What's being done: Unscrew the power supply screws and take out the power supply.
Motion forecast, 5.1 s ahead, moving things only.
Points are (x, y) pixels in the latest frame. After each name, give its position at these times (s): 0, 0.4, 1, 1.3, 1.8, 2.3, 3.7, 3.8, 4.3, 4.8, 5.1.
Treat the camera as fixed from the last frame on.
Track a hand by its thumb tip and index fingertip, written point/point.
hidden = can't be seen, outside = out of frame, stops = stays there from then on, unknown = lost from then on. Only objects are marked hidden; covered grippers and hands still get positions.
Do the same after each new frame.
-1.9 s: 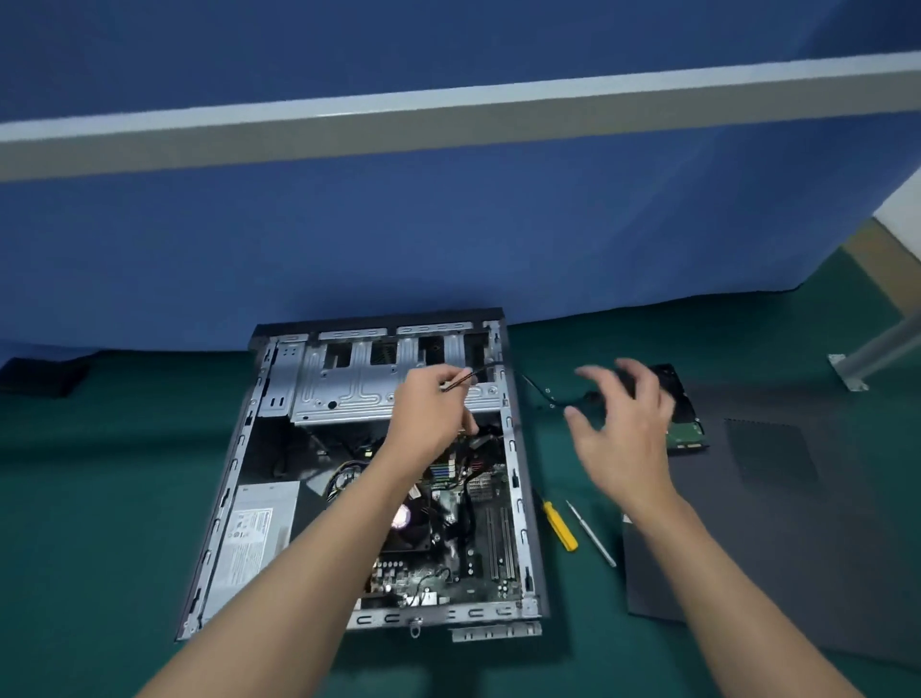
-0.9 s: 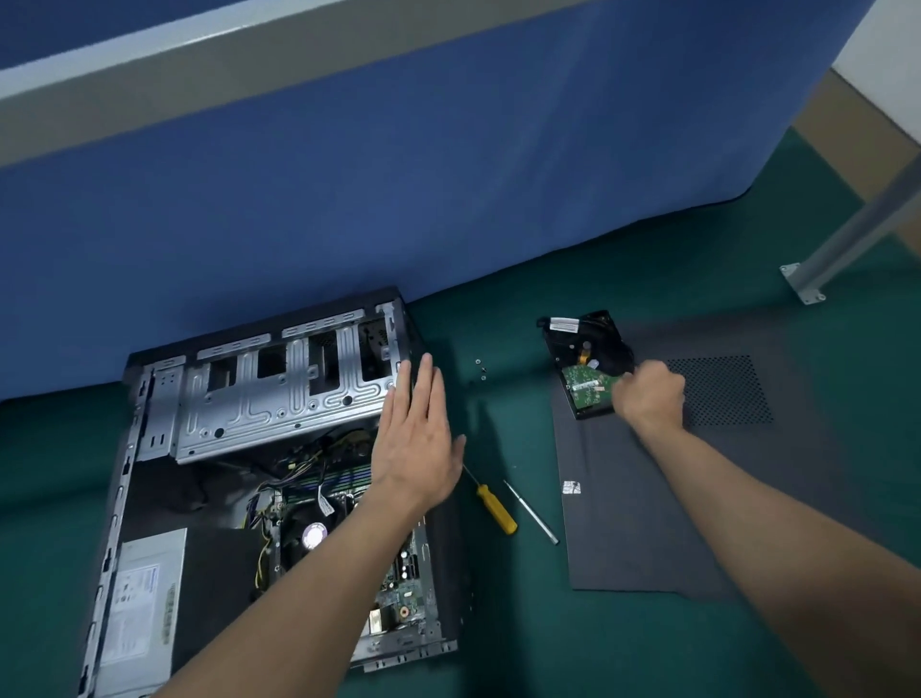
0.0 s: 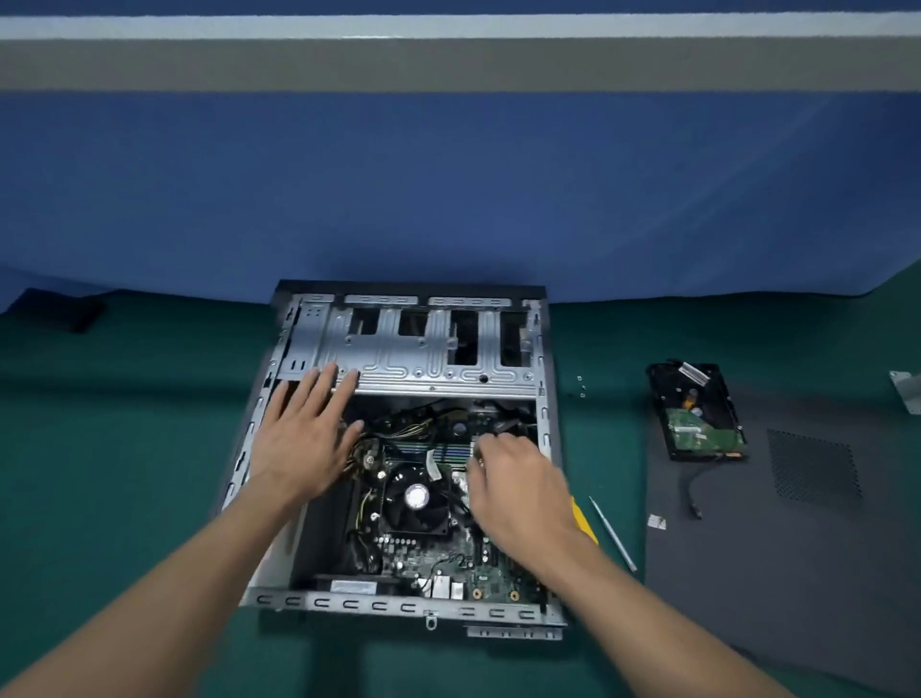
black power cable with white label: (439, 475) (439, 475) (465, 480) (470, 479) (473, 478) (474, 474) (484, 417) (501, 414) (574, 401) (687, 449) (747, 375)
left hand: (361, 414)/(345, 360) (339, 419)/(333, 373) (332, 418)/(331, 376) (331, 418)/(331, 377) (331, 420)/(329, 379) (330, 420)/(329, 378) (467, 484)/(476, 466) (473, 452)/(490, 449) (582, 306)/(609, 313) (617, 430)/(582, 371) (585, 443)/(579, 411)
right hand: (474, 455)/(475, 460) (425, 415)/(446, 438) (429, 405)/(432, 398) (434, 418)/(431, 403) (436, 418)/(430, 398) (435, 417)/(429, 402) (527, 395)/(519, 381) (561, 385)/(549, 363) (626, 401)/(602, 385) (733, 426)/(728, 428) (760, 394)/(754, 392)

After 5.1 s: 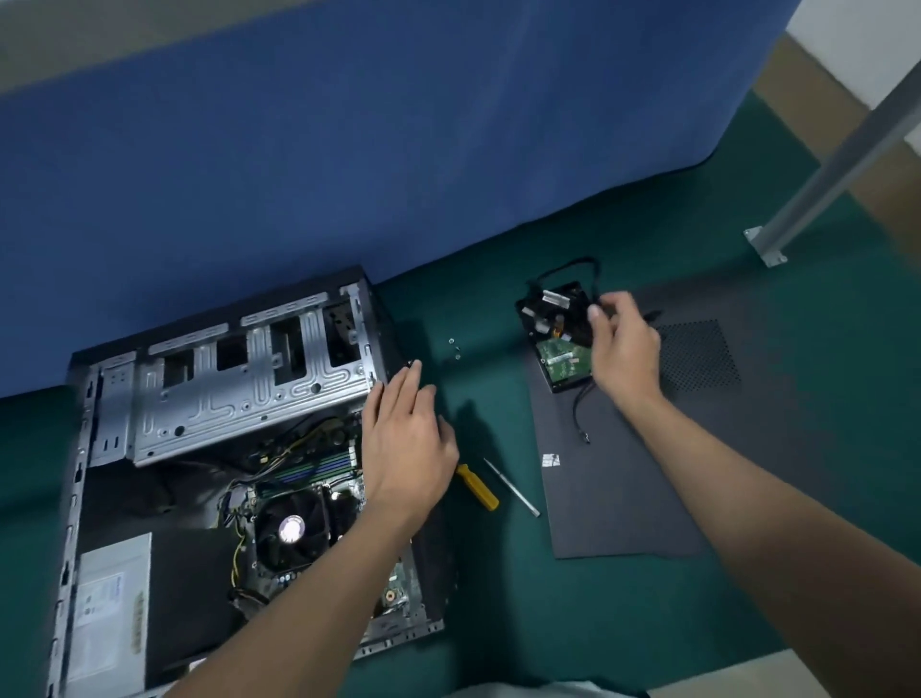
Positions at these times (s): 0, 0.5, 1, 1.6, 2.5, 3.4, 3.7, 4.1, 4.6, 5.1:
yellow-handled screwdriver: (475, 484) (475, 484) (447, 465) (399, 433) (158, 671) outside outside outside outside outside
black power cable with white label: (590, 288) (595, 320) (604, 343) stops
left hand: (438, 418)/(427, 386) (434, 424)/(431, 409) (445, 445)/(438, 412) (332, 551)/(313, 489) outside outside outside outside outside outside
right hand: (597, 307)/(597, 305) (586, 363)/(610, 336) (486, 496)/(471, 465) (388, 448)/(397, 440) (144, 694)/outside outside outside outside outside outside

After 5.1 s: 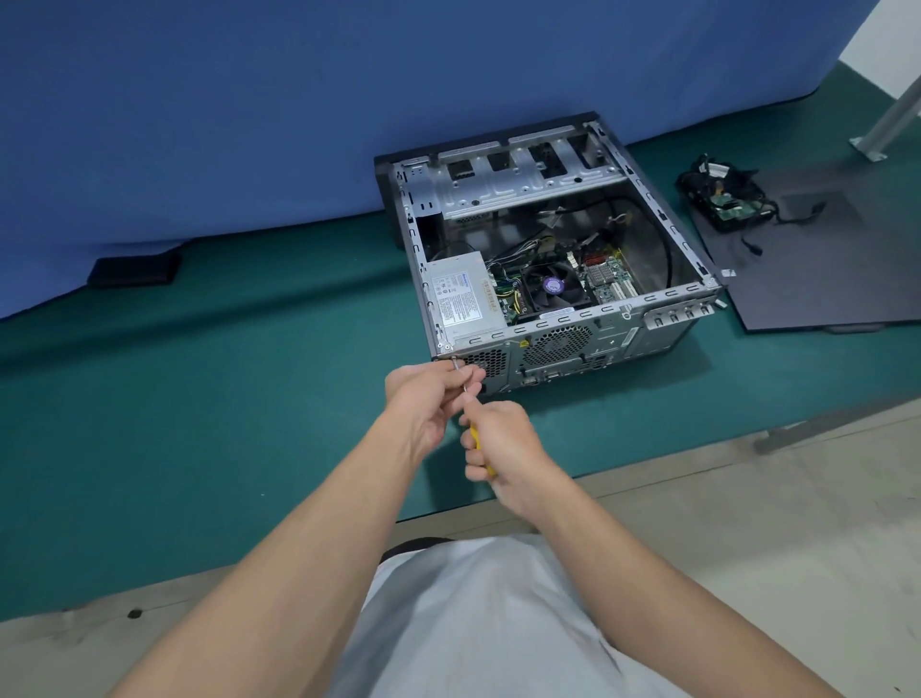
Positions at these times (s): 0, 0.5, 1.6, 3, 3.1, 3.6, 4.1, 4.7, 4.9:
yellow-handled screwdriver: (473, 429) (470, 417) (473, 425) (471, 427) (472, 426) (476, 423) (503, 415) (614, 329) (670, 288)
small silver screw: (455, 361) (453, 358) (453, 361) (454, 360) (454, 361) (454, 361) (468, 369) (571, 324) (628, 293)
left hand: (473, 376)/(469, 372) (470, 380)/(463, 370) (465, 380)/(469, 369) (457, 376)/(457, 364) (457, 377)/(458, 366) (461, 372)/(466, 369) (465, 365)/(468, 371) (564, 325)/(571, 332) (608, 297)/(609, 289)
right hand: (464, 388)/(462, 421) (465, 422)/(471, 441) (458, 429)/(455, 442) (468, 422)/(457, 437) (466, 432)/(458, 440) (466, 424)/(464, 432) (486, 426)/(499, 429) (571, 319)/(571, 328) (628, 284)/(631, 291)

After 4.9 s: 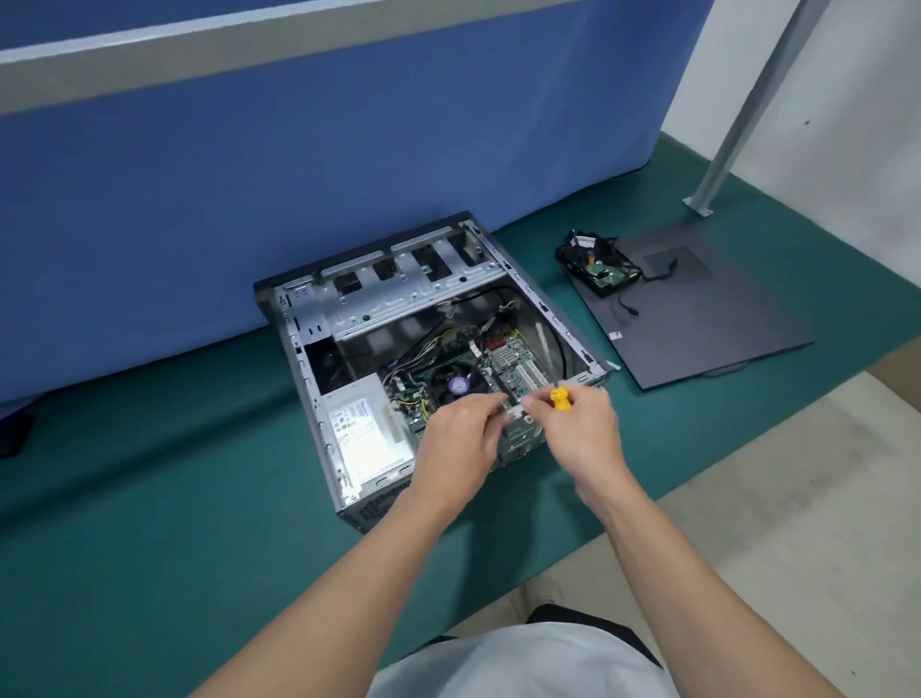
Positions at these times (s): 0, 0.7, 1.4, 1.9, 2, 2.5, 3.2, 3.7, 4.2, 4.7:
yellow-handled screwdriver: (560, 396) (530, 283) (552, 271) (465, 420) (453, 460) (452, 540) (456, 539) (449, 537) (446, 528) (455, 544)
small silver screw: (524, 404) (527, 327) (529, 277) hidden hidden hidden hidden hidden hidden hidden
left hand: (506, 411)/(507, 400) (467, 381)/(458, 411) (465, 379)/(464, 384) (393, 470)/(408, 509) (395, 473)/(417, 508) (398, 470)/(430, 483) (397, 470)/(431, 483) (397, 468)/(429, 481) (403, 471)/(432, 481) (437, 494)/(433, 486)
right hand: (523, 396)/(526, 405) (535, 290)/(535, 289) (550, 276)/(558, 272) (453, 423)/(456, 435) (443, 464)/(442, 479) (452, 532)/(441, 560) (458, 530)/(448, 560) (450, 530)/(446, 557) (449, 541)/(454, 544) (460, 562)/(444, 584)

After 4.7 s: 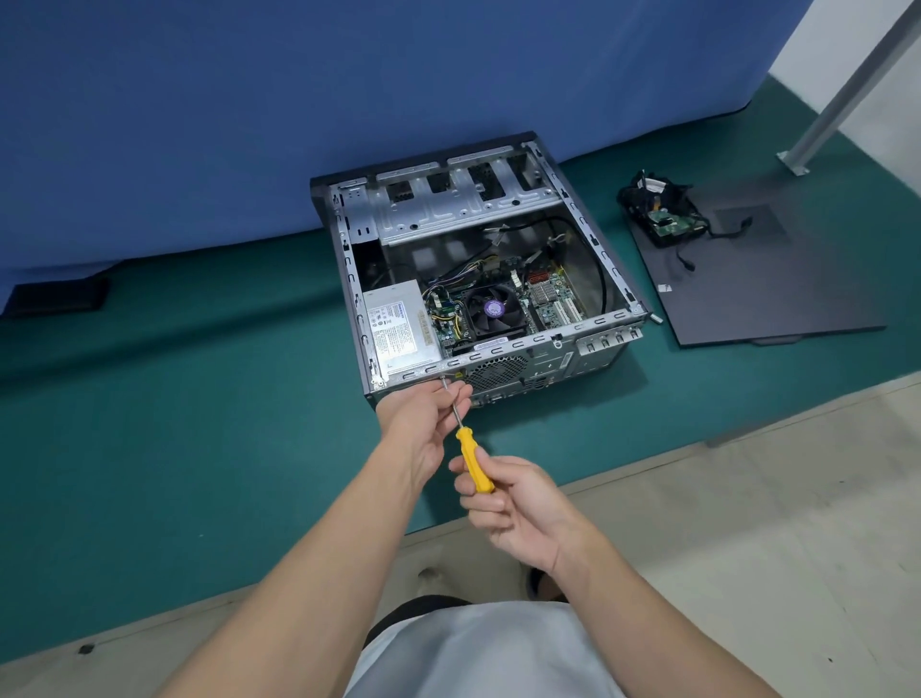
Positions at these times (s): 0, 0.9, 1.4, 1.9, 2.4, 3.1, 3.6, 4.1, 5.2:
yellow-handled screwdriver: (466, 439) (466, 438) (458, 440) (468, 444) (464, 444) (463, 443) (464, 446) (462, 446) (580, 341)
small silver screw: (443, 379) (444, 379) (443, 378) (444, 380) (443, 379) (444, 381) (443, 381) (444, 382) (528, 350)
left hand: (456, 398)/(454, 389) (457, 396)/(452, 389) (454, 399)/(450, 388) (451, 400)/(450, 387) (449, 403)/(449, 388) (458, 401)/(454, 390) (453, 400)/(448, 388) (450, 395)/(450, 387) (522, 348)/(527, 350)
right hand: (468, 454)/(451, 470) (461, 462)/(474, 465) (446, 476)/(455, 471) (455, 462)/(456, 461) (451, 459)/(446, 461) (450, 468)/(455, 465) (449, 460)/(442, 464) (452, 456)/(439, 463) (530, 344)/(529, 347)

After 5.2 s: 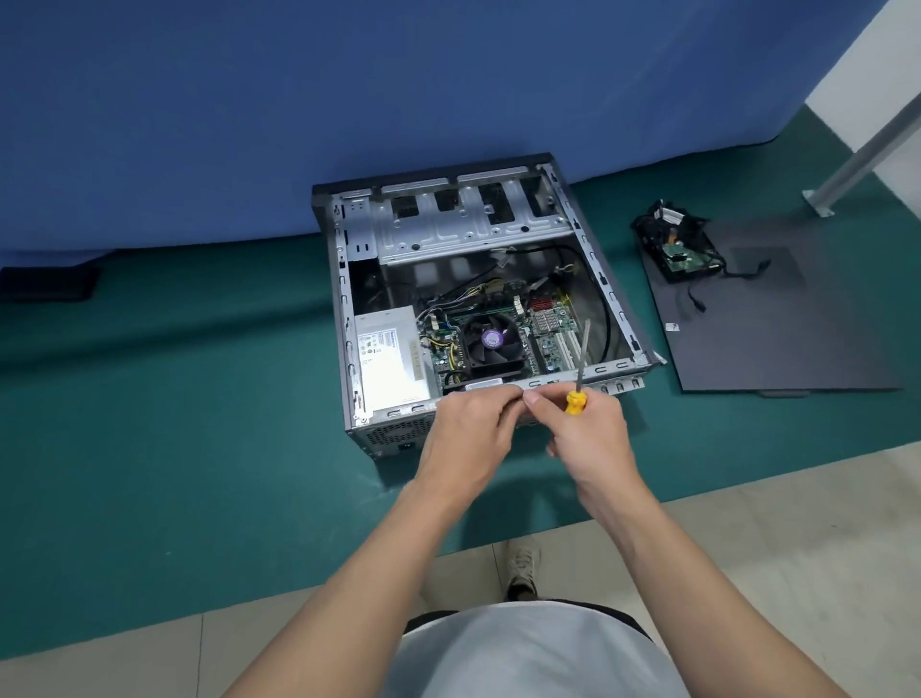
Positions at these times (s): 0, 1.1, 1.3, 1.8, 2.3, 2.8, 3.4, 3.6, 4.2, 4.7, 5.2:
yellow-handled screwdriver: (577, 397) (588, 255) (589, 254) (619, 239) (544, 318) (416, 499) (394, 518) (392, 516) (393, 512) (384, 510) (391, 515)
small silver screw: (522, 394) hidden hidden (590, 242) hidden hidden hidden hidden hidden hidden hidden
left hand: (516, 398)/(521, 399) (490, 328)/(483, 357) (491, 327)/(485, 356) (492, 317)/(487, 350) (437, 385)/(435, 365) (349, 422)/(364, 466) (385, 472)/(392, 465) stops
right hand: (524, 394)/(523, 398) (599, 258)/(598, 260) (602, 260)/(598, 263) (613, 244)/(617, 244) (532, 313)/(534, 329) (407, 501)/(403, 512) (393, 507)/(382, 523) (393, 507)/(383, 523) (391, 504)/(380, 521) (393, 496)/(376, 529) (398, 493)/(383, 518)

